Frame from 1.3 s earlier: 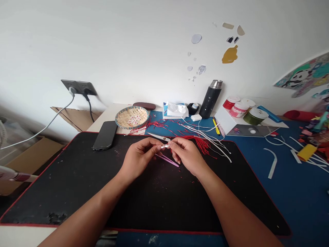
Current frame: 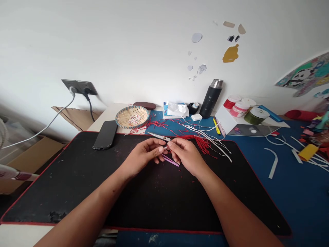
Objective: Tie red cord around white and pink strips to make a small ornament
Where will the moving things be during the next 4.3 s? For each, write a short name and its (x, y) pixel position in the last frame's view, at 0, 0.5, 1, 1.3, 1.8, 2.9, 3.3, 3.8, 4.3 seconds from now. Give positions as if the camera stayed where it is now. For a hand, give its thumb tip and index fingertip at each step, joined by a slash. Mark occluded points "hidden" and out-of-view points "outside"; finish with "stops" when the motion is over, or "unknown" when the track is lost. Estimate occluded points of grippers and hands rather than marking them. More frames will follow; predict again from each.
small white and pink ornament with red cord: (166, 148) (163, 145) (161, 146) (161, 146) (160, 147) (158, 148) (160, 144) (161, 152) (162, 145)
left hand: (166, 147)/(166, 145) (167, 147)/(166, 149) (165, 147)/(165, 151) (163, 144)/(163, 150) (159, 143)/(156, 146) (156, 142)/(155, 145) (156, 139)/(154, 143) (162, 144)/(160, 148) (167, 147)/(163, 149)
right hand: (167, 142)/(169, 150) (167, 142)/(168, 151) (163, 149)/(165, 157) (165, 148)/(167, 155) (164, 152)/(170, 160) (158, 156)/(160, 164) (164, 142)/(162, 152) (162, 148)/(163, 151) (164, 143)/(165, 147)

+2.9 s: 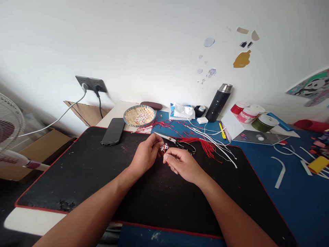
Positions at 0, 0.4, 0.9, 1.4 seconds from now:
left hand: (162, 142)/(162, 145) (163, 139)/(161, 143) (169, 144)/(166, 148) (174, 148)/(169, 149)
right hand: (164, 155)/(166, 164) (171, 142)/(168, 152) (169, 148)/(169, 151) (171, 143)/(172, 147)

